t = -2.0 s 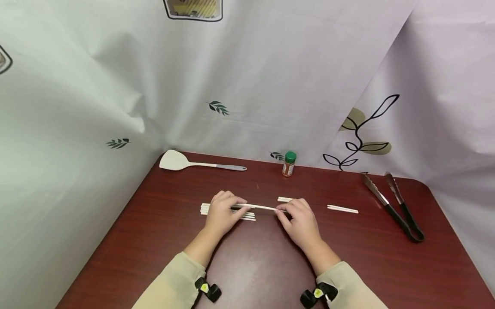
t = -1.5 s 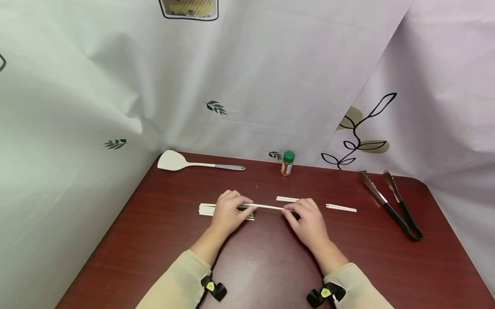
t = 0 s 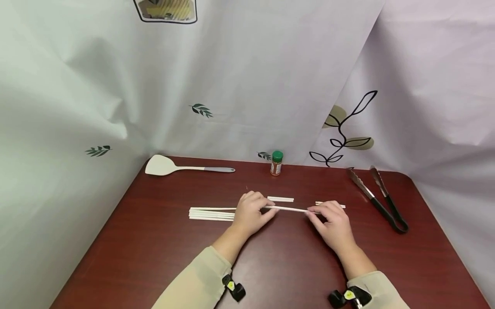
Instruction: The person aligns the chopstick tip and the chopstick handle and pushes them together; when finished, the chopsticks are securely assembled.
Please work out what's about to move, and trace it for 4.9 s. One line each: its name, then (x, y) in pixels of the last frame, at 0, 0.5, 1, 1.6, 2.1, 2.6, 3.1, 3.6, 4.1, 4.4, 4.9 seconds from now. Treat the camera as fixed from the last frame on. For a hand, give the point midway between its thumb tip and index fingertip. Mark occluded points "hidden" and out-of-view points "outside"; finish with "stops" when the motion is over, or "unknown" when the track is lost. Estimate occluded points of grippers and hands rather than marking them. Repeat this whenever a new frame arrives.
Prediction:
white chopstick handle: (277, 208) (288, 207) (289, 208) (290, 209) (291, 209) (288, 206) (285, 203) stops
white chopstick tip: (302, 210) (314, 210) (312, 212) (312, 211) (312, 212) (322, 207) (320, 208) (326, 204) stops
left hand: (273, 210) (286, 210) stops
right hand: (306, 214) (318, 213) (315, 216) (315, 216) (315, 216) (323, 212) (324, 212) (330, 208) stops

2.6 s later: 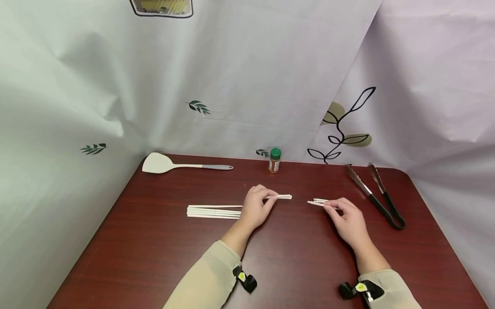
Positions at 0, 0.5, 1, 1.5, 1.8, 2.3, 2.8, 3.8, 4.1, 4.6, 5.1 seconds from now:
right hand: (321, 209) (322, 209) (328, 206) (330, 207) (333, 208) (331, 207) (330, 207) (332, 206) (331, 206) (332, 202) (324, 201)

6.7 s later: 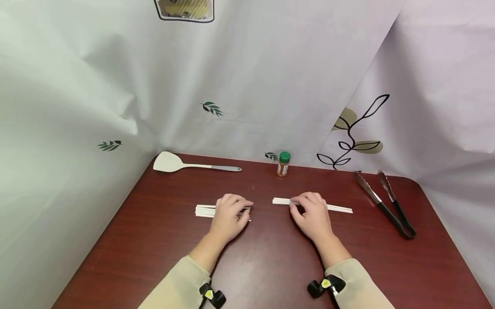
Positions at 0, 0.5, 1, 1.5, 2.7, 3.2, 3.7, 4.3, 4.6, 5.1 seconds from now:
white chopstick handle: (208, 206) (208, 206) (208, 206) (208, 206) (216, 207) (215, 203) (217, 205) (228, 207) (236, 207) (254, 208)
white chopstick tip: (237, 207) (237, 207) (237, 207) (237, 207) (238, 210) (240, 204) (242, 205) (252, 206) (261, 207) (279, 209)
left hand: (247, 209) (223, 205) (209, 205) (209, 206) (210, 208) (211, 206) (213, 208) (223, 209) (231, 210) (249, 210)
right hand: (288, 205) (265, 208) (247, 209) (240, 208) (240, 213) (245, 207) (245, 208) (255, 210) (263, 210) (282, 213)

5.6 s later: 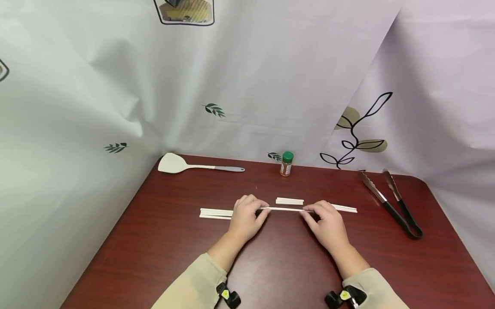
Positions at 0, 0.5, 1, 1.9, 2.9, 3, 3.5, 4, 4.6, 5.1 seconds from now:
white chopstick handle: (271, 209) (287, 209) (303, 212) (301, 217) (301, 215) (301, 216) (295, 205) stops
white chopstick tip: (296, 209) (313, 211) (329, 215) (323, 220) (334, 218) (333, 217) (338, 211) stops
left hand: (267, 210) (282, 211) (296, 215) (298, 220) (296, 217) (298, 217) (291, 205) stops
right hand: (300, 214) (317, 215) (332, 219) (322, 224) (333, 220) (333, 220) (336, 215) stops

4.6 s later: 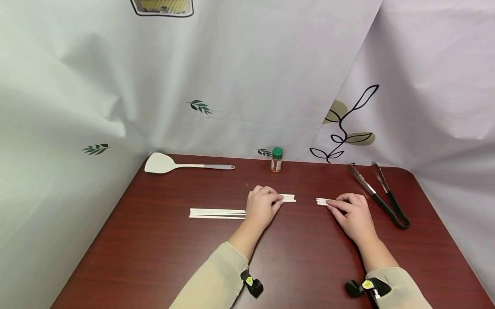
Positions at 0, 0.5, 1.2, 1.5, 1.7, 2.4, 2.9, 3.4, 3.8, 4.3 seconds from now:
left hand: (281, 201) (280, 200) (280, 200) (282, 200) (282, 202) (269, 212) (253, 212) (231, 210) (208, 205) (201, 206)
right hand: (328, 207) (329, 208) (330, 207) (330, 207) (329, 207) (311, 208) (282, 209) (257, 212) (242, 212) (232, 211)

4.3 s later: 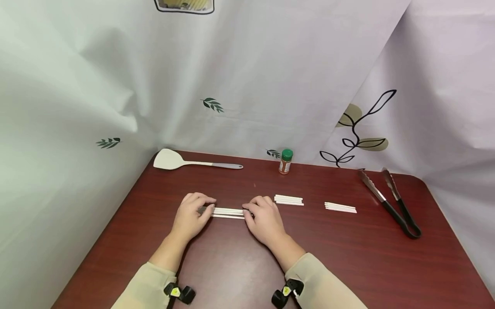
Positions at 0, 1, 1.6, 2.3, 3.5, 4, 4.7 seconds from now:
white chopstick handle: (217, 209) (220, 208) (218, 208) (220, 207) (246, 205) (259, 204) (276, 206)
white chopstick tip: (237, 209) (239, 211) (240, 211) (243, 209) (267, 208) (281, 206) (295, 208)
left hand: (209, 204) (212, 210) (212, 210) (215, 208) (240, 207) (253, 206) (266, 207)
right hand: (240, 211) (241, 215) (242, 214) (242, 212) (267, 212) (280, 211) (295, 211)

